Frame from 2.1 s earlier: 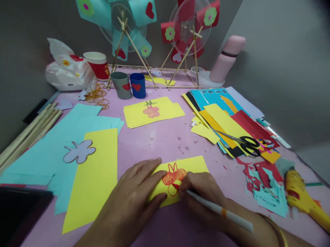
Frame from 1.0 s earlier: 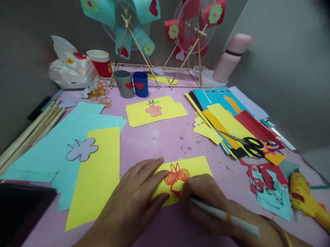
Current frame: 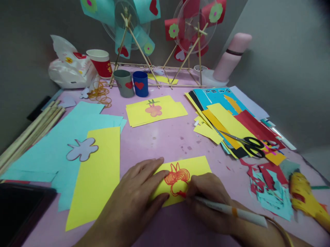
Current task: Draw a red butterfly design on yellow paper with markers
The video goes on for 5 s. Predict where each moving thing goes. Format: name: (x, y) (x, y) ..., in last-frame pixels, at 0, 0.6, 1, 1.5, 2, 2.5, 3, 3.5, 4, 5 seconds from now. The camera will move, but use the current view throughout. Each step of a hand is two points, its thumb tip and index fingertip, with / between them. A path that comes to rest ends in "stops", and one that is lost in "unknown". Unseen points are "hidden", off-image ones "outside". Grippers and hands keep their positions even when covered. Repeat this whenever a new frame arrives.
red marker with white barrel: (224, 209) (225, 206) (224, 209) (218, 211) (217, 210) (217, 211) (218, 212) (220, 212) (223, 211) (229, 199)
right hand: (193, 201)/(197, 208) (191, 197)/(196, 205) (193, 198)/(194, 206) (189, 194)/(187, 203) (188, 193)/(186, 202) (189, 197)/(186, 206) (192, 204)/(188, 210) (194, 207)/(193, 212) (195, 207)/(194, 211) (195, 195)/(202, 203)

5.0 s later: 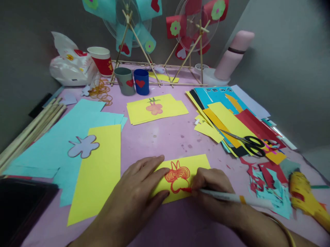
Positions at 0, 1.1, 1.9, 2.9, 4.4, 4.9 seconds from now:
red marker with white barrel: (229, 197) (231, 193) (229, 196) (234, 200) (229, 206) (226, 206)
left hand: (162, 187)/(170, 173) (164, 190)/(180, 182) (162, 188)/(185, 178) stops
right hand: (195, 193)/(202, 200) (199, 184)/(202, 190) (199, 183)/(200, 194) (202, 188)/(206, 199) (196, 196)/(202, 205) (196, 195)/(200, 205)

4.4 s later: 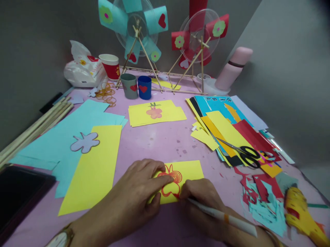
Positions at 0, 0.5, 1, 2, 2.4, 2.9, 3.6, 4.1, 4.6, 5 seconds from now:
red marker with white barrel: (217, 214) (214, 213) (214, 214) (211, 211) (208, 212) (211, 212) (217, 213) (218, 212) (221, 214) (223, 212)
left hand: (155, 189)/(175, 184) (155, 188)/(177, 183) (155, 189)/(176, 182) (157, 191)/(172, 178) stops
right hand: (186, 201)/(190, 211) (186, 201)/(188, 210) (185, 196)/(187, 207) (182, 190)/(181, 201) (181, 188)/(179, 199) (184, 188)/(182, 199) (187, 189)/(185, 199) (189, 189)/(189, 202) stops

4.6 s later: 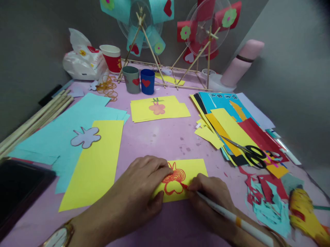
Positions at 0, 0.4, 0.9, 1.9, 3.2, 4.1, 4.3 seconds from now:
red marker with white barrel: (227, 214) (229, 213) (228, 213) (230, 217) (217, 216) (224, 214) (225, 215)
right hand: (194, 190)/(195, 200) (193, 189)/(194, 199) (195, 192)/(196, 202) (196, 201)/(196, 209) (189, 191)/(185, 200) (193, 190)/(191, 200) (193, 190)/(192, 201)

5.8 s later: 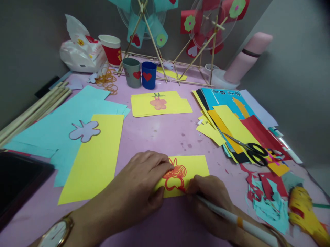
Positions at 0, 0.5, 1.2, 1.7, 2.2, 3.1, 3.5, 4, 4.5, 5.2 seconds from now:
red marker with white barrel: (229, 216) (226, 216) (223, 213) (217, 213) (215, 214) (213, 215) (215, 217) (218, 219) (221, 217) (224, 216)
right hand: (189, 193)/(191, 205) (187, 192)/(186, 204) (190, 187)/(187, 198) (188, 185)/(185, 196) (186, 185)/(183, 198) (183, 194)/(180, 201) (184, 199)/(182, 207) (186, 200)/(185, 211) (188, 199)/(184, 205) (190, 195)/(186, 202)

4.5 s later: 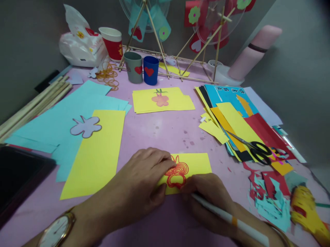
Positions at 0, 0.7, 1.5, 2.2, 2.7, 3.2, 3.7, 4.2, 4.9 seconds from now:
red marker with white barrel: (224, 215) (227, 214) (224, 212) (219, 212) (220, 214) (223, 213) (228, 211) (226, 212) (232, 214)
right hand: (190, 196)/(186, 202) (192, 192)/(188, 199) (191, 186)/(187, 195) (187, 192)/(184, 199) (187, 194)/(185, 202) (189, 195)/(186, 201) (193, 189)/(190, 195) (194, 186)/(189, 194) (197, 188)/(194, 196)

